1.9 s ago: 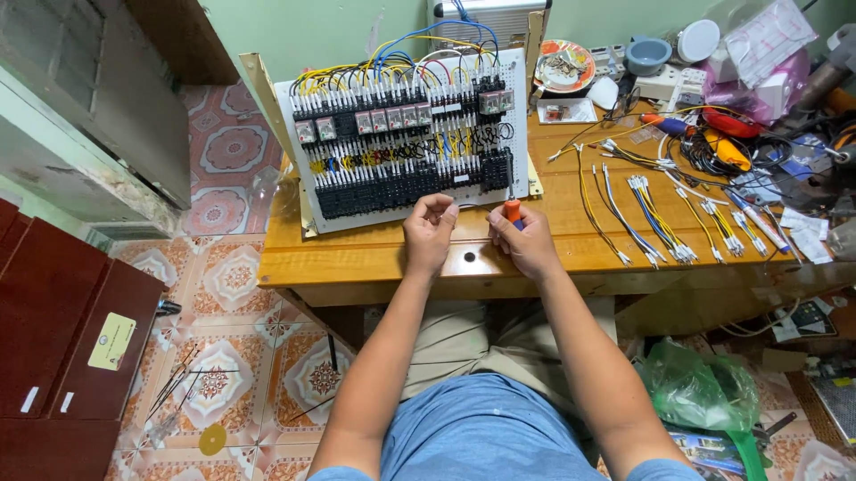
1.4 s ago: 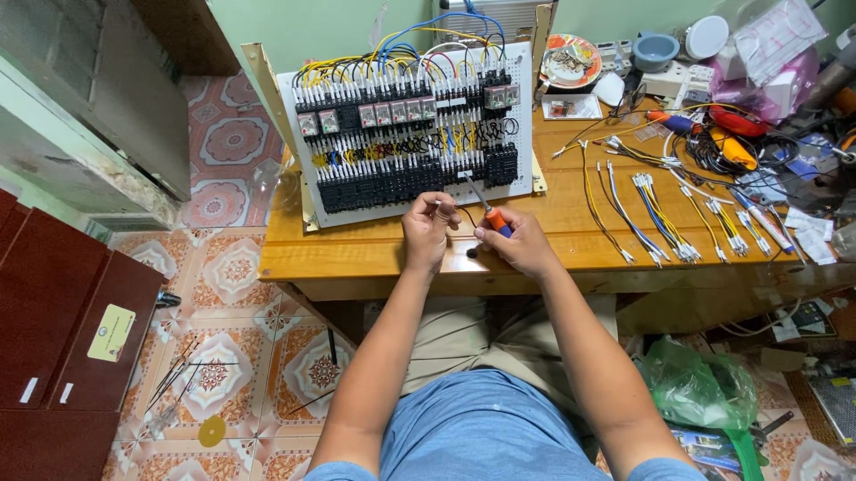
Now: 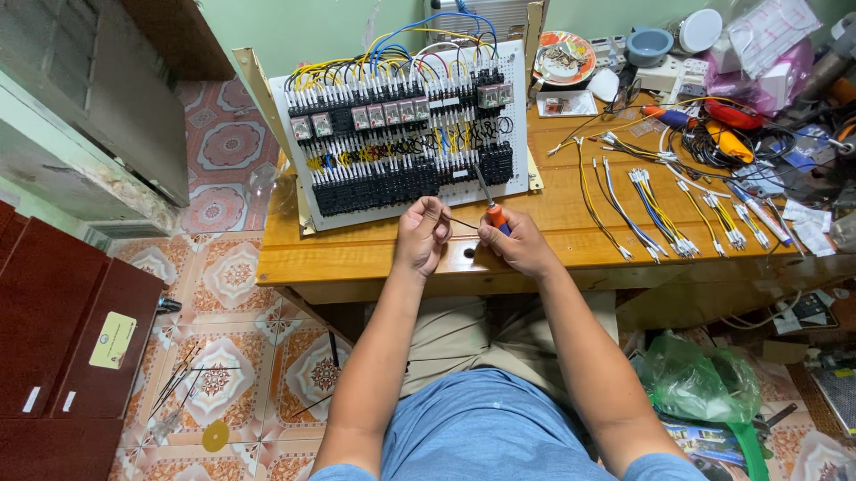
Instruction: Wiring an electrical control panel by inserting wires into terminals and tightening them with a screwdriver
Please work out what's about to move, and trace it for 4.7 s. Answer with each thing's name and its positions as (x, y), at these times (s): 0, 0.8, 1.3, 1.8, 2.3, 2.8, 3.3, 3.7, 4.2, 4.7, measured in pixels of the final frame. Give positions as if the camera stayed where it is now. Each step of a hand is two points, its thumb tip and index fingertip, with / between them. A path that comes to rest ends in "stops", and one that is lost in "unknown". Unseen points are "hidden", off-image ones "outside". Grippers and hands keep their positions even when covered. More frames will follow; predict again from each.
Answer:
left hand: (435, 196)/(440, 205) (444, 196)/(446, 206) (441, 195)/(446, 206) (446, 196)/(446, 201) (462, 206)/(461, 207) (456, 204)/(462, 214) (454, 203)/(456, 212) (451, 201)/(452, 203) stops

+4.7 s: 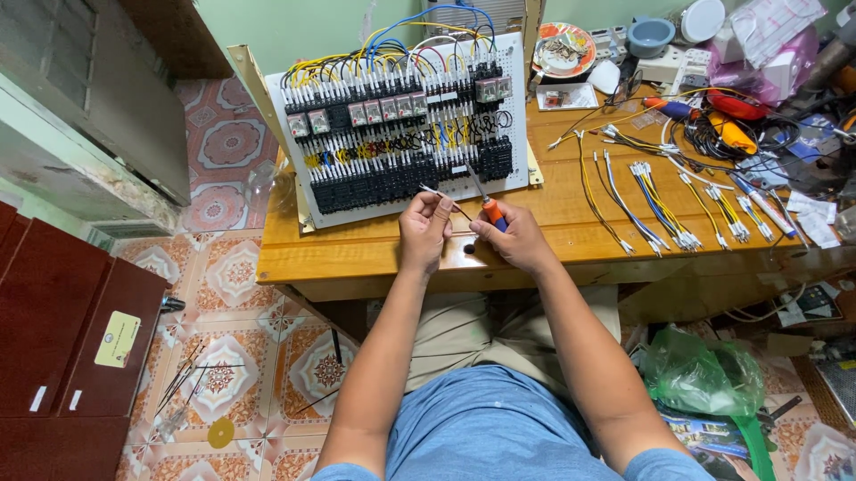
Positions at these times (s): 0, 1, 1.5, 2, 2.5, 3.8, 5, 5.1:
orange and blue screwdriver: (488, 204) (490, 204) (490, 204) (496, 200) (500, 199) (512, 197) stops
short black wire with white ends: (463, 212) (466, 212) (466, 212) (467, 215) (467, 217) (486, 220) stops
left hand: (449, 197)/(447, 197) (458, 202)/(458, 205) (458, 203)/(459, 206) (465, 207)/(464, 208) (469, 211)/(465, 215) (485, 227)/(485, 227) (480, 226)/(480, 229) (479, 224)/(480, 226)
right hand: (472, 222)/(480, 226) (472, 224)/(480, 228) (473, 222)/(481, 227) (479, 215)/(484, 223) (479, 215)/(482, 215) (490, 209)/(494, 217) (492, 205)/(495, 215) (484, 212)/(489, 217)

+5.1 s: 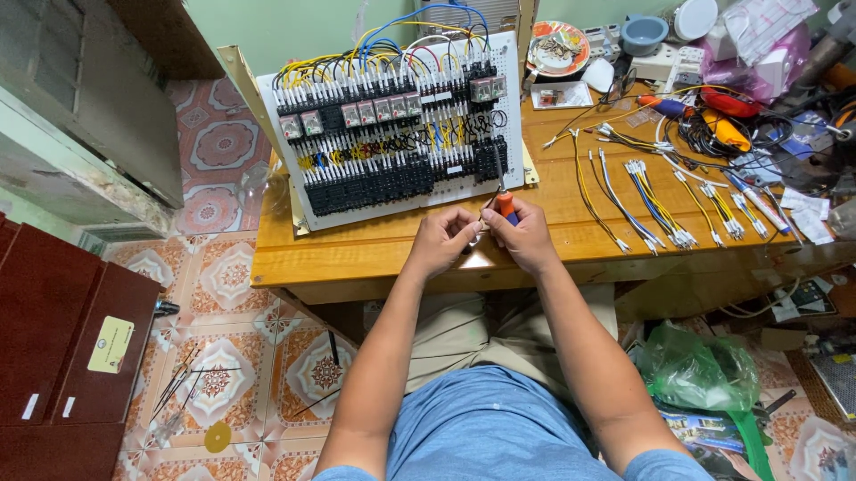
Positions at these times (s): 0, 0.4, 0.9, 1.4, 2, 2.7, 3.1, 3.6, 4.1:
orange and blue screwdriver: (504, 198) (499, 201) (497, 201) (484, 210) (482, 211) (478, 214) (496, 205) (651, 84) (638, 112)
short black wire with white ends: (481, 218) (480, 218) (480, 217) (470, 219) (467, 221) (463, 222) (477, 210) (664, 110) hidden
left hand: (476, 225)/(477, 227) (479, 222)/(476, 223) (478, 221)/(474, 211) (466, 210)/(466, 206) (460, 208)/(459, 210) (453, 203)/(455, 210) (457, 200)/(462, 202) (470, 210)/(472, 211) (472, 210)/(473, 213)
right hand: (482, 213)/(486, 217) (480, 215)/(483, 219) (481, 219)/(485, 223) (472, 231)/(476, 232) (469, 231)/(472, 232) (466, 232)/(469, 232) (484, 222)/(488, 223) (655, 97)/(665, 100) (643, 128)/(649, 121)

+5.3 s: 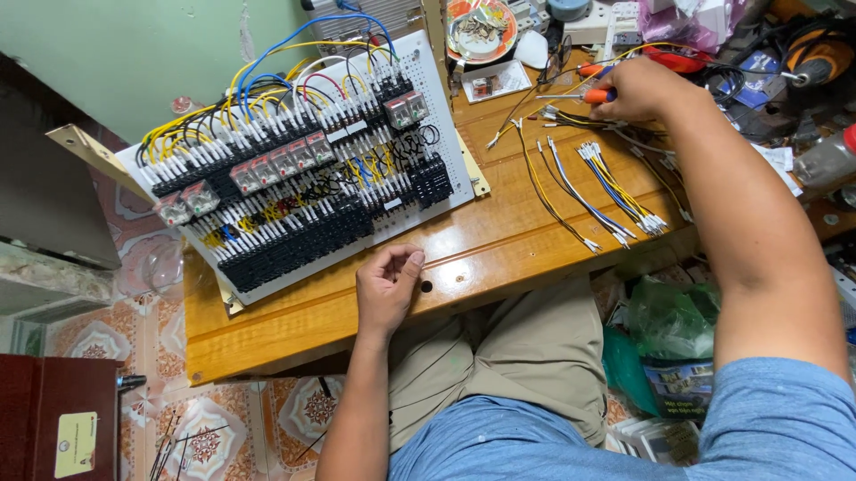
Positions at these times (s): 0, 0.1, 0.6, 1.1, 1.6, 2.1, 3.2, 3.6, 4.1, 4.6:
orange and blue screwdriver: (590, 96) (594, 91) (585, 136) (448, 197) (311, 202) (303, 205) hidden hidden hidden hidden
left hand: (421, 255)/(422, 254) (421, 254)/(422, 255) (418, 255)/(419, 255) (414, 259)/(416, 257) (409, 260)/(410, 259) (399, 258)/(402, 255) (316, 202)/(315, 201) (308, 201)/(311, 206) (307, 207)/(310, 208) (310, 207)/(309, 219)
right hand: (594, 118)/(594, 99) (598, 111)/(600, 98) (609, 154)/(605, 126) (461, 203)/(460, 180) (320, 203)/(309, 205) (305, 201)/(301, 212) (286, 228)/(256, 229) (294, 216)/(272, 216) (293, 218)/(271, 222) (278, 219)/(261, 197)

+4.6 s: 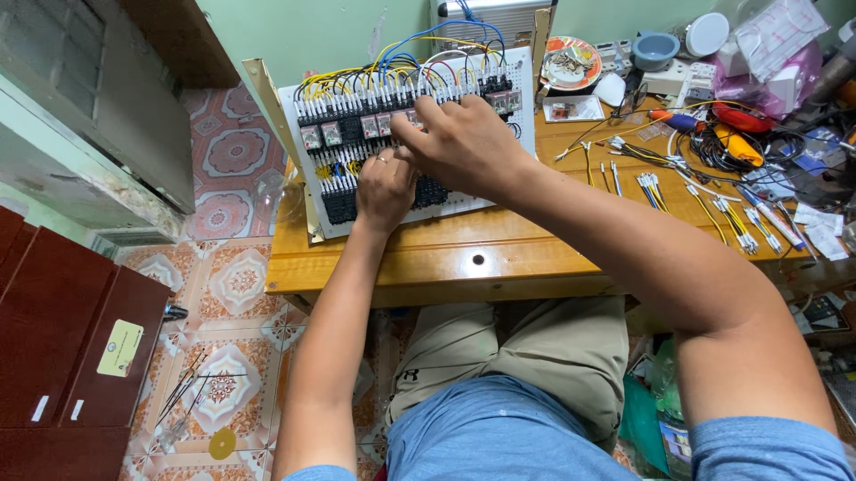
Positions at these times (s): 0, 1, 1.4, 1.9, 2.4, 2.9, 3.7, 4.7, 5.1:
orange and blue screwdriver: hidden hidden hidden hidden hidden (418, 139) (439, 175) (423, 175) hidden
left hand: (413, 160)/(410, 170) (419, 159)/(414, 156) (420, 158)/(414, 156) (421, 157)/(415, 156) (421, 159)/(412, 156) (411, 157)/(413, 157) (422, 158)/(420, 152) (429, 167)/(426, 154) (430, 163)/(421, 144)
right hand: (408, 146)/(403, 125) (410, 141)/(403, 117) (418, 142)/(408, 121) (411, 143)/(409, 122) (401, 145)/(412, 126) (416, 138)/(427, 132) (436, 178)/(444, 166) (420, 206)/(412, 191) (415, 213)/(412, 202)

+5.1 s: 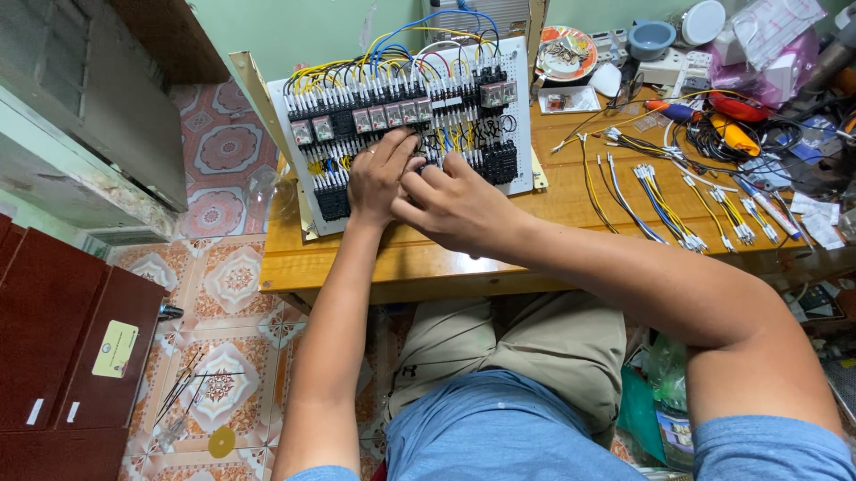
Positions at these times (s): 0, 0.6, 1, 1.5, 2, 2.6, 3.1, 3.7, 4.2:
orange and blue screwdriver: hidden hidden hidden hidden hidden hidden (419, 162) (507, 173) (527, 189)
short black wire with white ends: (420, 146) (420, 146) (419, 146) (420, 146) (420, 146) (419, 145) (420, 146) (465, 183) (492, 198)
left hand: (425, 157)/(416, 138) (425, 158)/(417, 137) (424, 156)/(417, 137) (424, 159)/(418, 139) (422, 156)/(418, 137) (419, 154)/(416, 138) (419, 154)/(417, 138) (449, 175)/(455, 169) (481, 199)/(482, 196)
right hand: (410, 208)/(408, 197) (412, 209)/(402, 186) (412, 200)/(407, 181) (415, 207)/(409, 186) (407, 197)/(408, 176) (414, 196)/(408, 184) (414, 195)/(421, 184) (501, 198)/(501, 173) (505, 206)/(504, 206)

